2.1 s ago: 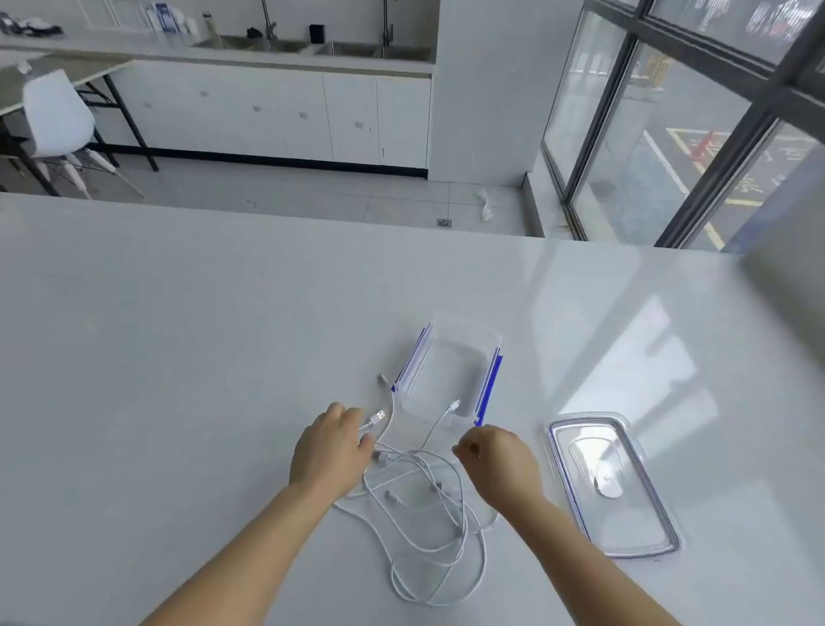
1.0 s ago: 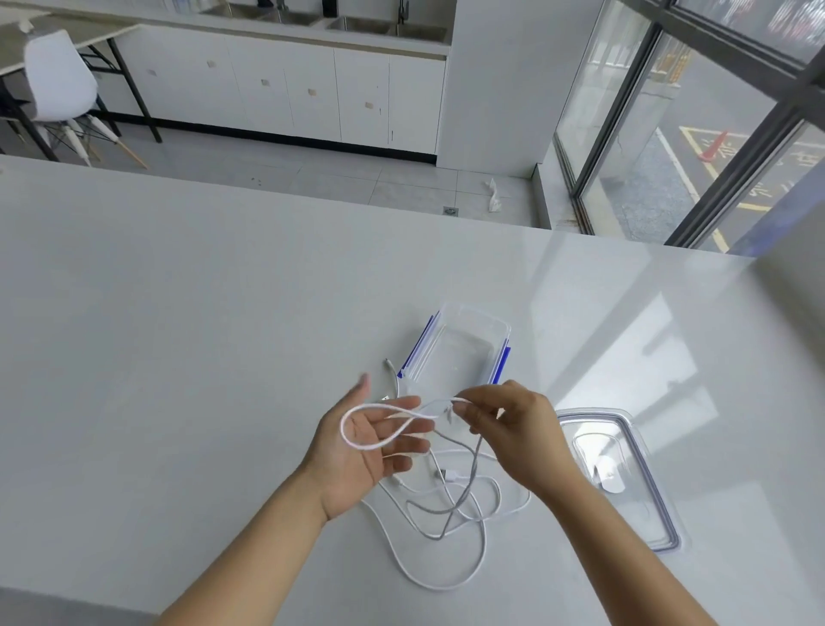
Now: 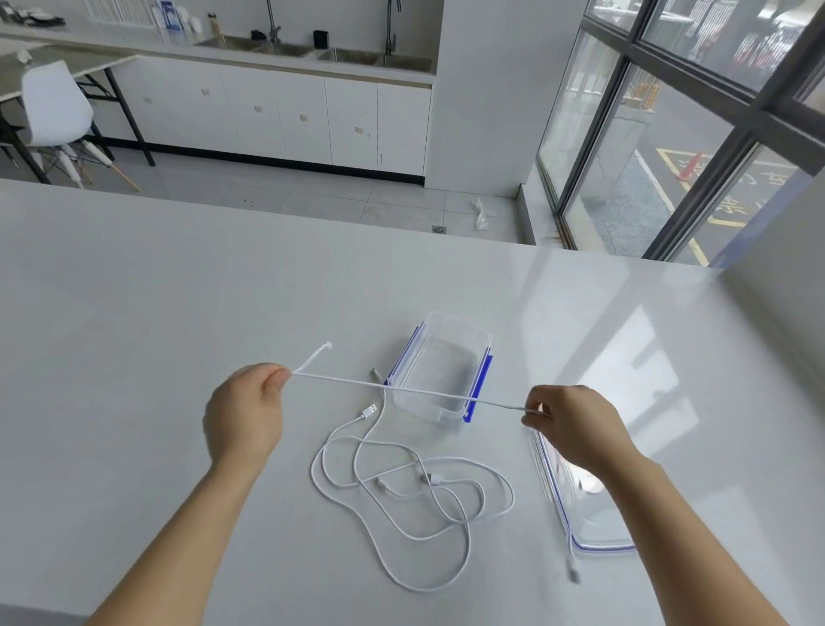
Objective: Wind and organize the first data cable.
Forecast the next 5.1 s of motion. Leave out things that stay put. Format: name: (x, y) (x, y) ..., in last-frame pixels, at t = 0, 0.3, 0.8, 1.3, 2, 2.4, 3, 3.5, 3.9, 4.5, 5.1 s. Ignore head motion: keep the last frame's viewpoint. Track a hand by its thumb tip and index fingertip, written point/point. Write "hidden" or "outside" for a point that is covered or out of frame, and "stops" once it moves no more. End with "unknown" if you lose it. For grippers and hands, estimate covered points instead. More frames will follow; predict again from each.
white USB data cable: (419, 391) (423, 419) (494, 391) (443, 457) (436, 429) (430, 404) (420, 429) (431, 405) (427, 397) (397, 398) (425, 386)
left hand: (270, 373)/(277, 378) (278, 411)/(282, 429) (428, 479)/(431, 460) (398, 375)/(425, 383) (440, 420)/(457, 450) (425, 399)/(440, 429) (373, 320)/(455, 362) (417, 355)/(472, 403) (399, 348)/(464, 381) (340, 315)/(422, 328) (436, 381)/(451, 408)
right hand: (528, 414)/(535, 418) (538, 383)/(532, 402) (509, 373)/(491, 381) (492, 440)/(526, 413) (444, 393)/(463, 415) (439, 389)/(450, 395) (435, 472)/(440, 498) (462, 354)/(466, 381) (430, 417)/(433, 395) (445, 472)/(462, 493) (440, 377)/(459, 390)

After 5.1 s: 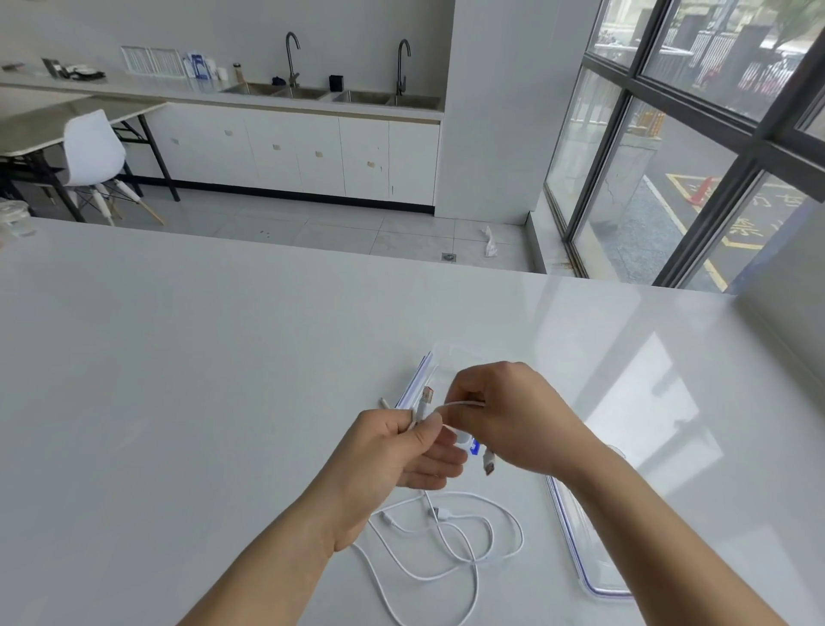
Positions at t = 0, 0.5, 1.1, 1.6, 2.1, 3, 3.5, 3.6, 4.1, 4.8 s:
white USB data cable: (425, 419) (398, 418) (314, 378) (334, 379) (384, 401) (431, 463) (422, 408) (429, 416) (432, 404) (460, 428)
left hand: (436, 414)/(451, 442) (397, 383)/(416, 366) (290, 342)/(297, 328) (315, 337)/(329, 324) (378, 355)/(400, 347) (406, 377)/(475, 456) (404, 356)/(456, 366) (435, 377)/(458, 371) (437, 421)/(429, 414) (451, 421)/(472, 426)
right hand: (440, 410)/(460, 424) (406, 488)/(407, 467) (481, 462)/(507, 489) (465, 498)/(455, 468) (404, 486)/(406, 483) (443, 377)/(467, 395) (441, 459)/(446, 469) (444, 466)/(447, 474) (458, 443)/(452, 438) (476, 433)/(472, 421)

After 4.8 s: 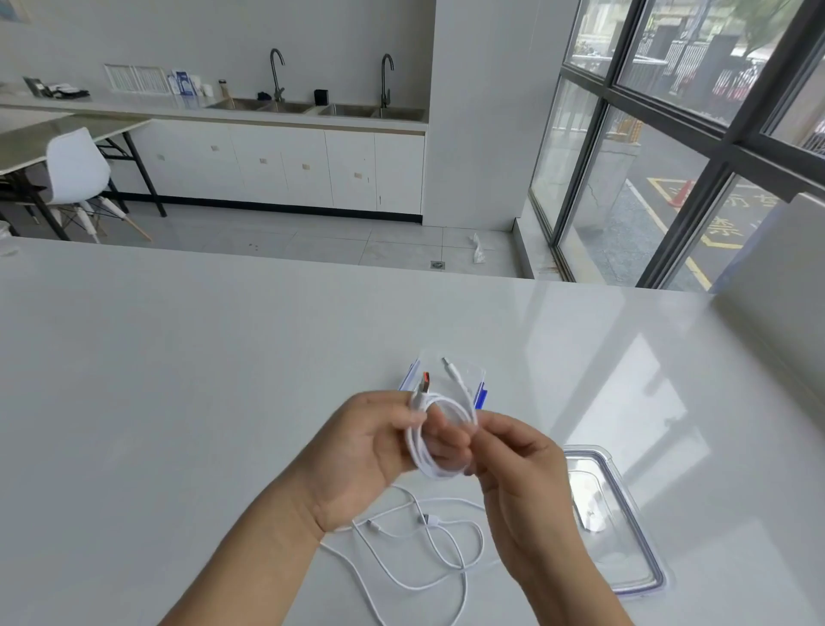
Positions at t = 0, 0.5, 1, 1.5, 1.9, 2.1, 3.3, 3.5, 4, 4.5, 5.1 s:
white USB data cable: (440, 432) (493, 413) (467, 430) (463, 431) (455, 443) (457, 444) (454, 453) (455, 450) (459, 454) (476, 453) (468, 479)
left hand: (430, 426)/(450, 430) (469, 413)/(475, 408) (444, 414)/(458, 426) (442, 414)/(454, 428) (438, 421)/(450, 432) (440, 426)/(452, 437) (430, 428)/(442, 450) (429, 426)/(436, 454) (441, 428)/(435, 459) (451, 445)/(435, 465) (457, 449)/(453, 458)
right hand: (456, 437)/(451, 426) (509, 412)/(508, 402) (506, 420)/(496, 422) (496, 441)/(490, 441) (471, 446)/(458, 407) (462, 435)/(460, 429) (482, 446)/(477, 422) (489, 437)/(472, 419) (469, 436)/(463, 432) (515, 410)/(503, 414) (483, 448)/(476, 443)

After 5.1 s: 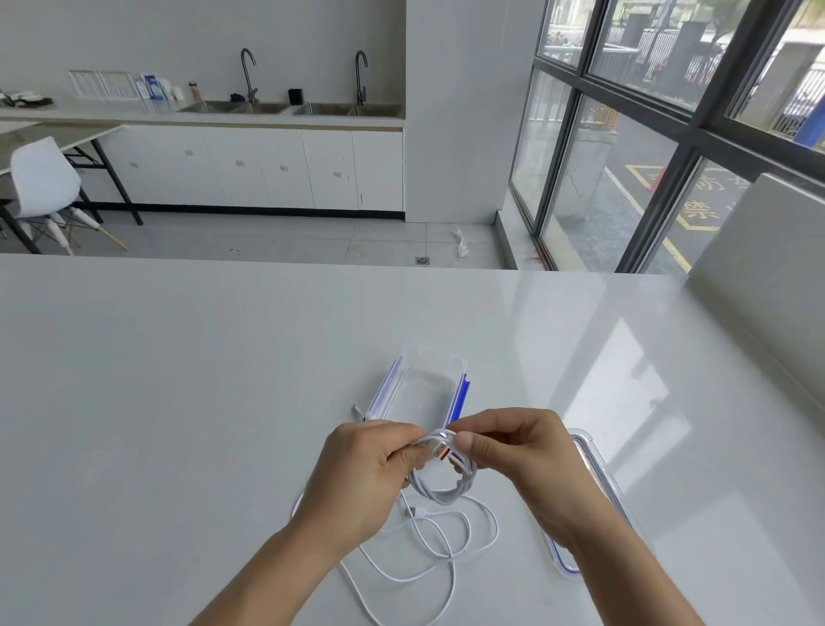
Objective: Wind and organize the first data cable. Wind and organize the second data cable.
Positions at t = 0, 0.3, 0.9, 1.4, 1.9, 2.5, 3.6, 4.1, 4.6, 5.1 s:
white USB data cable: (441, 467) (449, 462) (422, 485) (390, 476) (317, 478) (259, 447) (268, 439) stops
white USB data cable: (425, 536) (425, 536) (425, 536) (425, 536) (425, 536) (425, 536) (425, 536) (388, 538) (377, 506) (400, 535)
left hand: (429, 439)/(428, 448) (427, 441)/(441, 457) (399, 454)/(394, 470) (376, 461)/(386, 473) (293, 481)/(311, 467) (242, 470)/(258, 462) (275, 497)/(286, 482) (319, 516)/(326, 505) (336, 443)/(350, 447) (339, 435)/(356, 436)
right hand: (456, 437)/(449, 432) (461, 432)/(478, 428) (432, 465)/(421, 445) (410, 482)/(415, 450) (343, 480)/(338, 477) (281, 443)/(276, 443) (373, 473)/(361, 474) (360, 558)/(376, 556) (384, 529)/(392, 541) (454, 602)/(478, 601)

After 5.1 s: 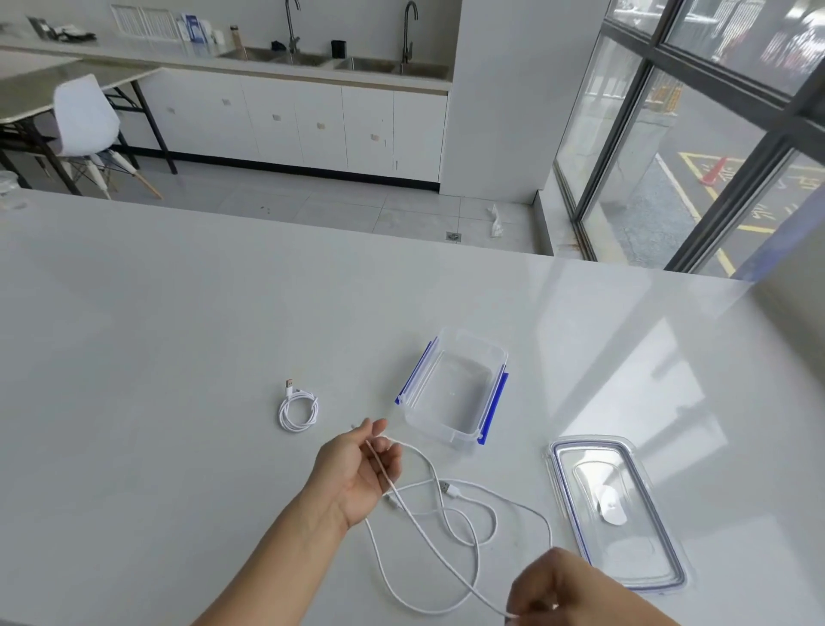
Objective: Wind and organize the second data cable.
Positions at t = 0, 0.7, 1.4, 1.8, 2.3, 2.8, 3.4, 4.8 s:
white USB data cable: (438, 536) (471, 457) (461, 427) (438, 448) (457, 439) (451, 425) (459, 464) (472, 489)
left hand: (376, 419)/(393, 421) (476, 474)/(484, 508) (449, 385)/(487, 389) (466, 403)/(481, 428) (465, 417)/(484, 439) (426, 364)/(478, 372) (487, 421)/(497, 457) (487, 403)/(521, 507)
right hand: (495, 617)/(517, 615) (500, 389)/(511, 434) (473, 451)/(489, 485) (484, 485)/(499, 509) (479, 401)/(492, 438) (445, 468)/(453, 487) (495, 398)/(524, 427) (506, 416)/(559, 422)

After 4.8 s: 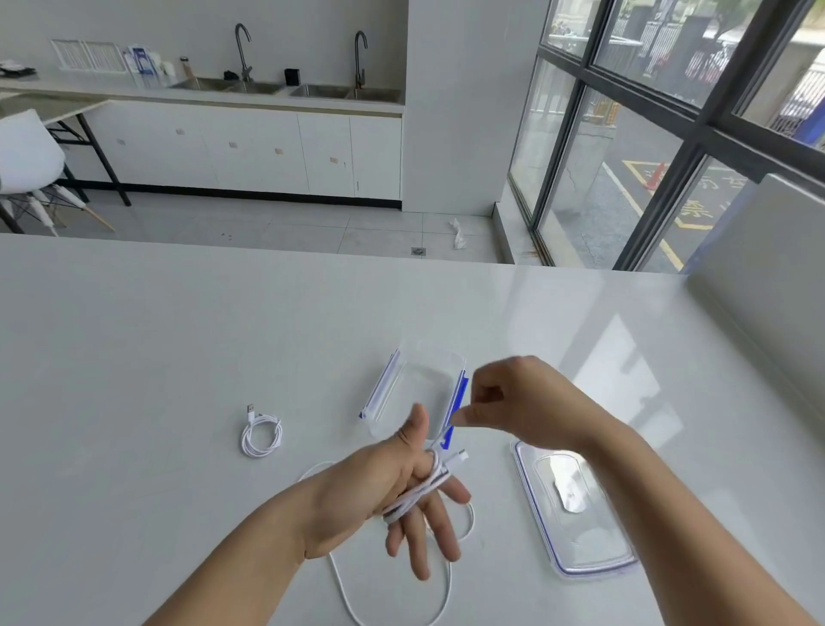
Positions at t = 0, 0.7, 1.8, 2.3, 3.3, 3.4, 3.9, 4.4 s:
white USB data cable: (419, 487) (392, 411) (406, 455) (407, 452) (440, 438) (444, 443) (429, 452) (426, 432)
left hand: (423, 403)/(468, 499) (376, 362)/(427, 368) (422, 447)/(434, 458) (441, 436)/(461, 444) (416, 430)/(431, 431) (421, 433)/(436, 433) (405, 440)/(419, 445) (393, 424)/(406, 432)
right hand: (452, 416)/(500, 416) (406, 489)/(404, 488) (435, 420)/(427, 439) (437, 421)/(438, 440) (481, 417)/(474, 437) (474, 444)/(466, 470) (461, 482)/(441, 419) (517, 407)/(492, 405)

